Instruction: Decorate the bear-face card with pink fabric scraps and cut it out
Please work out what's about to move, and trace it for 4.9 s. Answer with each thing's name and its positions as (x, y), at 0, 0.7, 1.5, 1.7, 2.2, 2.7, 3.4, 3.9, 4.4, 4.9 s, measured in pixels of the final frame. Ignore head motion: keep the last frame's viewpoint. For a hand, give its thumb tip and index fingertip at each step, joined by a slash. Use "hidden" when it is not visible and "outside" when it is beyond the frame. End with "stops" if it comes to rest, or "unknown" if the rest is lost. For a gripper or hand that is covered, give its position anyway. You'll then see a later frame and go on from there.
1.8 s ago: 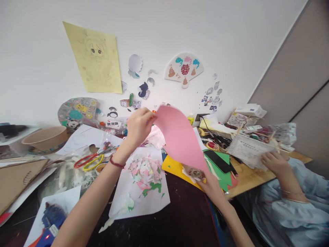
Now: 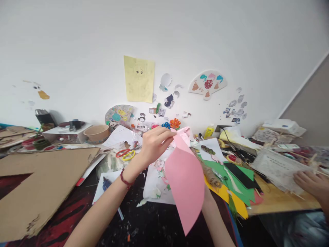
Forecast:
large pink paper sheet: (185, 182) (163, 199) (170, 206) (153, 203) (171, 201) (168, 203) (163, 205) (207, 216) (208, 209) (206, 206)
white bear-face card: hidden hidden hidden hidden hidden hidden (169, 155) (174, 157) (168, 168) (168, 168)
left hand: (173, 135)/(176, 136) (135, 170)/(147, 165) (150, 193)/(148, 205) (137, 179)/(135, 191) (155, 151)/(152, 147) (156, 149)/(154, 146) (166, 149)/(169, 153) (171, 150)/(171, 155) (170, 154)/(174, 156) (168, 155)/(171, 154)
right hand: (194, 167)/(176, 164) (190, 191)/(188, 190) (186, 190)/(183, 194) (176, 185)/(171, 188) (189, 196)/(185, 203) unknown

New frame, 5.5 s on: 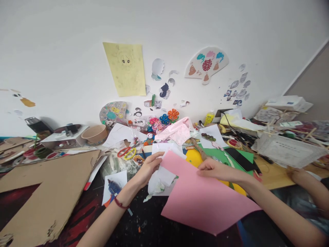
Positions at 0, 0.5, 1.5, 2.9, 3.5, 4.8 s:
large pink paper sheet: (205, 198) (204, 194) hidden (212, 195) (212, 195) hidden
white bear-face card: (167, 172) (167, 172) (166, 159) (164, 158) (163, 159) (149, 153)
left hand: (165, 159)/(167, 155) (164, 159)/(167, 154) (158, 155)/(161, 149) (154, 155)/(158, 147) (154, 155)/(157, 147) (122, 171)/(124, 168)

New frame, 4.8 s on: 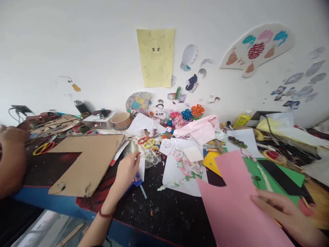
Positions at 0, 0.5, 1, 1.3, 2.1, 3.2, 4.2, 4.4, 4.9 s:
large pink paper sheet: hidden (238, 219) (210, 193) (214, 184) (208, 189) (211, 192) (202, 182) (190, 172) (282, 189)
red and yellow scissors: (147, 141) (151, 140) (144, 134) (162, 149) (178, 161) (176, 161) (170, 155) (159, 146) (155, 146)
left hand: (142, 157)/(144, 155) (154, 146)/(152, 142) (147, 136)/(143, 138) (161, 167)/(163, 145) (183, 179)/(179, 157) (179, 171)/(174, 162) (173, 160)/(165, 158) (163, 150)/(157, 151) (159, 148)/(154, 153)

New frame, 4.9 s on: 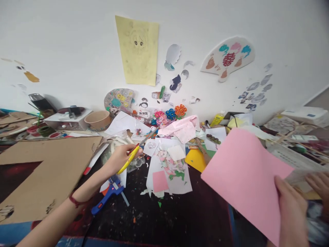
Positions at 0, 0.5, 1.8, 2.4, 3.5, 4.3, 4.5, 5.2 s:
large pink paper sheet: (247, 178) hidden (212, 162) stops
white bear-face card: (151, 146) (151, 146) (151, 146) (151, 147) (180, 156) (180, 154) (180, 149) (174, 145)
red and yellow scissors: (138, 149) (142, 155) (125, 147) stops
small pink paper square: (160, 181) (160, 181) (160, 181) (154, 171) (182, 147) (179, 144) (177, 140) (171, 135)
left hand: (143, 152)/(137, 157) (151, 156)/(145, 161) (155, 168)/(154, 163) (152, 166)/(152, 163) (180, 138)/(179, 140) (177, 136)/(175, 138) (173, 131)/(173, 133) (168, 127)/(168, 128)

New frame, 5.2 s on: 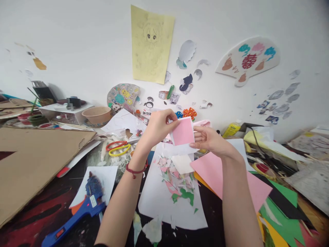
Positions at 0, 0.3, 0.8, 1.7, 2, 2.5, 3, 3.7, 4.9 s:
white bear-face card: (184, 147) (186, 143) (183, 142) (173, 135) (169, 135) (168, 136) (167, 136) (168, 132) (173, 130)
small pink paper square: (182, 131) (184, 128) (178, 130) (174, 116) (167, 115) (166, 116) (165, 116) (170, 115) (176, 114)
left hand: (178, 121)/(177, 123) (180, 118)/(176, 118) (177, 115)/(172, 117) (165, 105)/(161, 109) (160, 105)/(157, 107) (158, 106)/(157, 108) (159, 106)/(157, 109) (164, 106)/(159, 97) (173, 116)/(169, 121)
right hand: (190, 148)/(181, 131) (199, 134)/(181, 133) (180, 147)/(172, 137) (181, 127)/(180, 122) (180, 127)/(178, 124) (180, 128)/(178, 124) (179, 128)/(177, 125) (178, 127)/(181, 131) (181, 123)/(184, 133)

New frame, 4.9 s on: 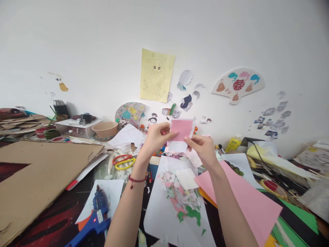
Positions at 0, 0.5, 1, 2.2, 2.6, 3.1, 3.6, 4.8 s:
white bear-face card: (179, 144) (192, 144) (190, 143) (183, 144) (192, 148) (195, 147) (187, 142) (182, 146)
small pink paper square: (181, 130) hidden hidden (188, 128) (188, 127) (189, 126) (189, 125) (182, 130)
left hand: (178, 131)/(174, 136) (179, 135)/(188, 142) (178, 135)/(186, 141) (184, 133)/(183, 134) (185, 136)/(189, 140) (188, 135)/(190, 140) (187, 132)/(183, 135) (178, 124)/(180, 122)
right hand: (185, 138)/(187, 146) (205, 134)/(200, 133) (204, 135)/(200, 133) (189, 138)/(186, 139) (195, 138)/(194, 135) (199, 136)/(198, 134) (191, 137)/(190, 141) (184, 142)/(186, 149)

